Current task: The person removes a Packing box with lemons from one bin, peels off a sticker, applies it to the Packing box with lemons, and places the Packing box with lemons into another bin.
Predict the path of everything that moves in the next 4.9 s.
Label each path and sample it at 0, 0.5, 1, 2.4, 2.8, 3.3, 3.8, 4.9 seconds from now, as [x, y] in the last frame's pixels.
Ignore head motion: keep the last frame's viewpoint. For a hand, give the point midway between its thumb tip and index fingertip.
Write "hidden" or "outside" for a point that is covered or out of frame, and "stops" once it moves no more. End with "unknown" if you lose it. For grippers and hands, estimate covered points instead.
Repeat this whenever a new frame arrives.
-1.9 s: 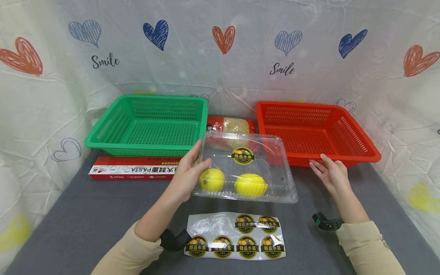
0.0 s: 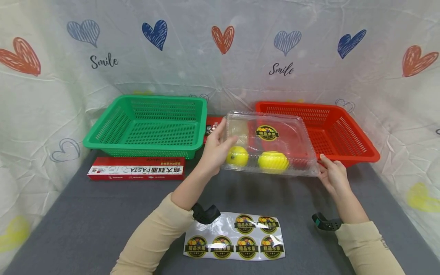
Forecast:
clear plastic box with lemons: [269, 144] [275, 139] [279, 136] [299, 126] [300, 127] [300, 128] [298, 129] [300, 133]
left hand: [230, 125] [236, 123] [240, 119] [262, 110] [270, 108] [280, 110] [286, 114] [281, 131]

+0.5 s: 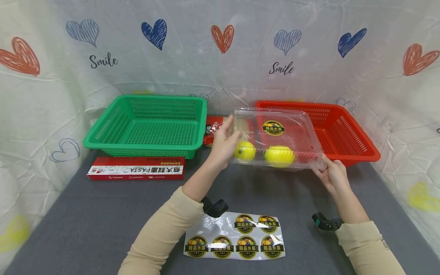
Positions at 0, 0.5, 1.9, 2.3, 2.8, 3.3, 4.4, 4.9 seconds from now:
clear plastic box with lemons: [275, 138] [279, 135] [299, 126] [300, 126] [300, 128] [299, 129] [300, 132] [300, 133]
left hand: [236, 122] [239, 119] [262, 109] [270, 108] [280, 109] [286, 114] [281, 131] [280, 131]

